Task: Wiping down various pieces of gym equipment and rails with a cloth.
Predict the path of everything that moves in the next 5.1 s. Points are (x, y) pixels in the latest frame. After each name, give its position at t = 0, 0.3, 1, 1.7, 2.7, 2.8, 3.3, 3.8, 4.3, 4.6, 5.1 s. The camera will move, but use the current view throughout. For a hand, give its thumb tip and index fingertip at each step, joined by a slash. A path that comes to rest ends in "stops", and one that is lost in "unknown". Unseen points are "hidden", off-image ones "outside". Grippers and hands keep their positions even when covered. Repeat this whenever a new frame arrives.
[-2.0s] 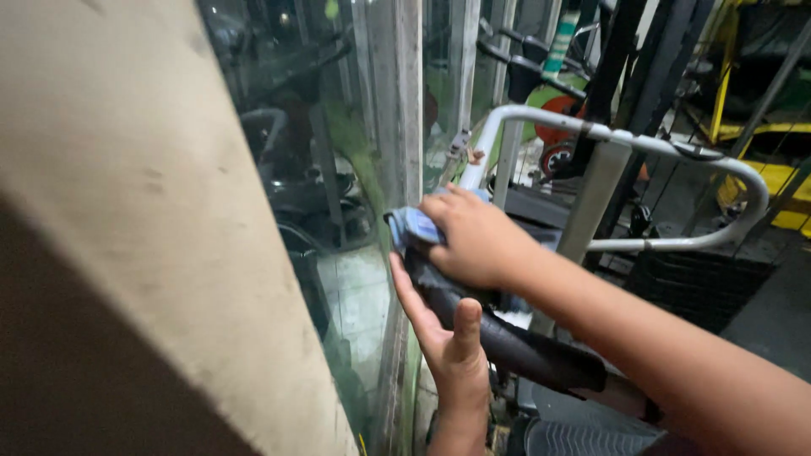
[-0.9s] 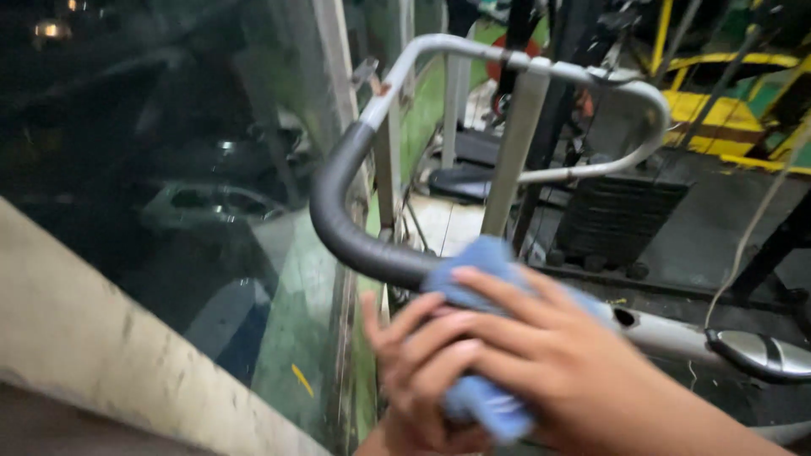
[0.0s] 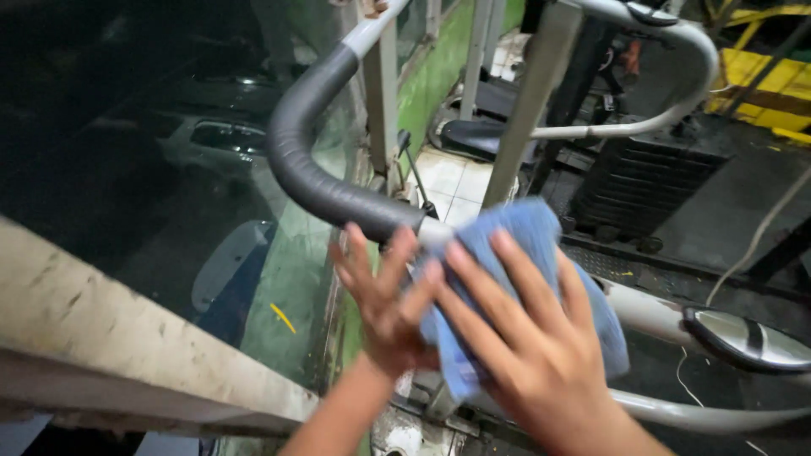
blue cleaning cloth: (522, 291) (550, 359) (503, 378) (537, 348) (524, 361) (539, 355) (517, 351) (632, 365) (632, 410) outside outside
left hand: (454, 342)/(438, 267) (511, 422)/(499, 369) (480, 402)/(472, 356) (500, 373)/(503, 338) (508, 386)/(503, 348) (522, 392)/(522, 348) (503, 381)/(485, 341) (583, 416)/(593, 365) (587, 444)/(606, 392) (698, 414)/(736, 362) (749, 436)/(781, 382)
right hand: (473, 330)/(445, 280) (539, 417)/(514, 374) (489, 400)/(481, 371) (512, 378)/(510, 347) (521, 391)/(511, 359) (526, 391)/(524, 357) (507, 376)/(498, 355) (602, 405)/(613, 370) (617, 451)/(625, 404) outside outside

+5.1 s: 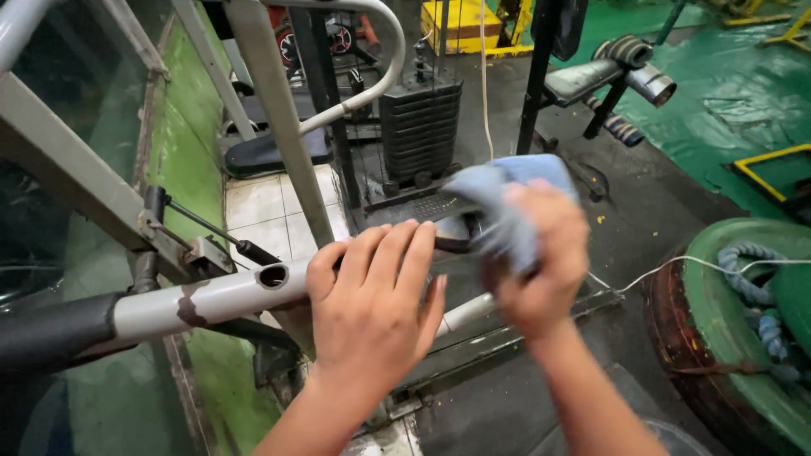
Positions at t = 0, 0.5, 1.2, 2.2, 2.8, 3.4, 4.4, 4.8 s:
blue cleaning cloth: (509, 205) (542, 218) (158, 347) (306, 229) (307, 290) (311, 338) (87, 208) outside
left hand: (434, 281)/(421, 231) (441, 313)/(426, 262) outside (196, 269)/(175, 224) (241, 328)/(204, 297) (300, 348)/(283, 328) outside outside
right hand: (486, 242)/(513, 198) (519, 246)/(542, 201) (181, 406)/(145, 325) (291, 298)/(263, 275) (304, 352)/(276, 343) (337, 360)/(303, 351) (177, 258)/(37, 237) outside

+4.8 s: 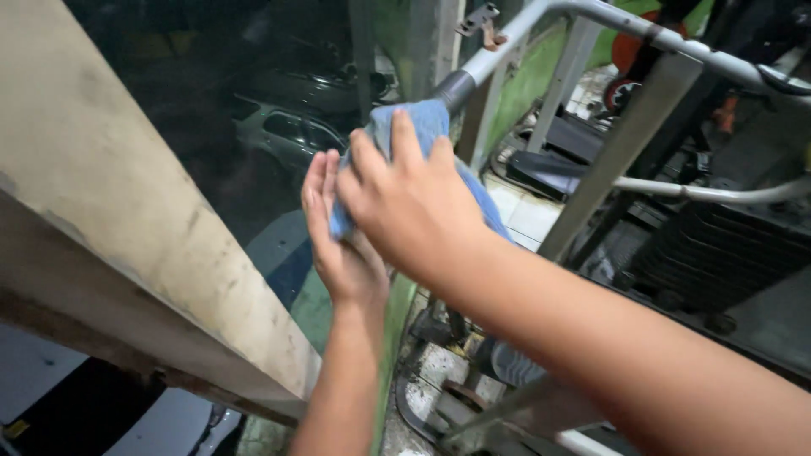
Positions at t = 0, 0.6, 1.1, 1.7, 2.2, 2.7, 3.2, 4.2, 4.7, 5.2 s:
blue cleaning cloth: (408, 165) (375, 185) (388, 153) (644, 367) outside outside outside hidden hidden hidden
left hand: (311, 197)/(325, 153) (299, 216)/(296, 165) (316, 227)/(330, 176) (607, 339)/(591, 283) (708, 449)/(702, 370) outside outside unknown
right hand: (369, 207)/(349, 165) (386, 239)/(345, 196) (367, 207)/(355, 175) (627, 443)/(604, 354) outside outside outside unknown

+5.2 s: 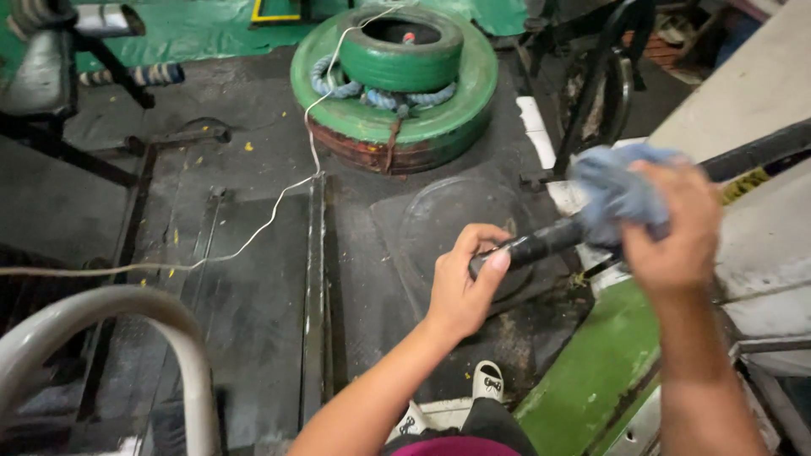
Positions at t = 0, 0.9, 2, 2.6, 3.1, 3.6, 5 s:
blue cleaning cloth: (623, 194) (548, 238) (546, 175) (762, 176) (771, 198) (783, 225) (375, 283)
left hand: (503, 253)/(503, 243) (499, 284)/(497, 278) (377, 206)/(363, 185) (695, 232)/(704, 169) (790, 244)/outside (711, 303)/(682, 283) (312, 327)/(283, 304)
right hand: (617, 207)/(629, 178) (540, 291)/(553, 243) (542, 185)/(550, 159) (745, 203)/(762, 173) (659, 267)/(643, 263) (765, 250)/(783, 221) (399, 310)/(349, 271)

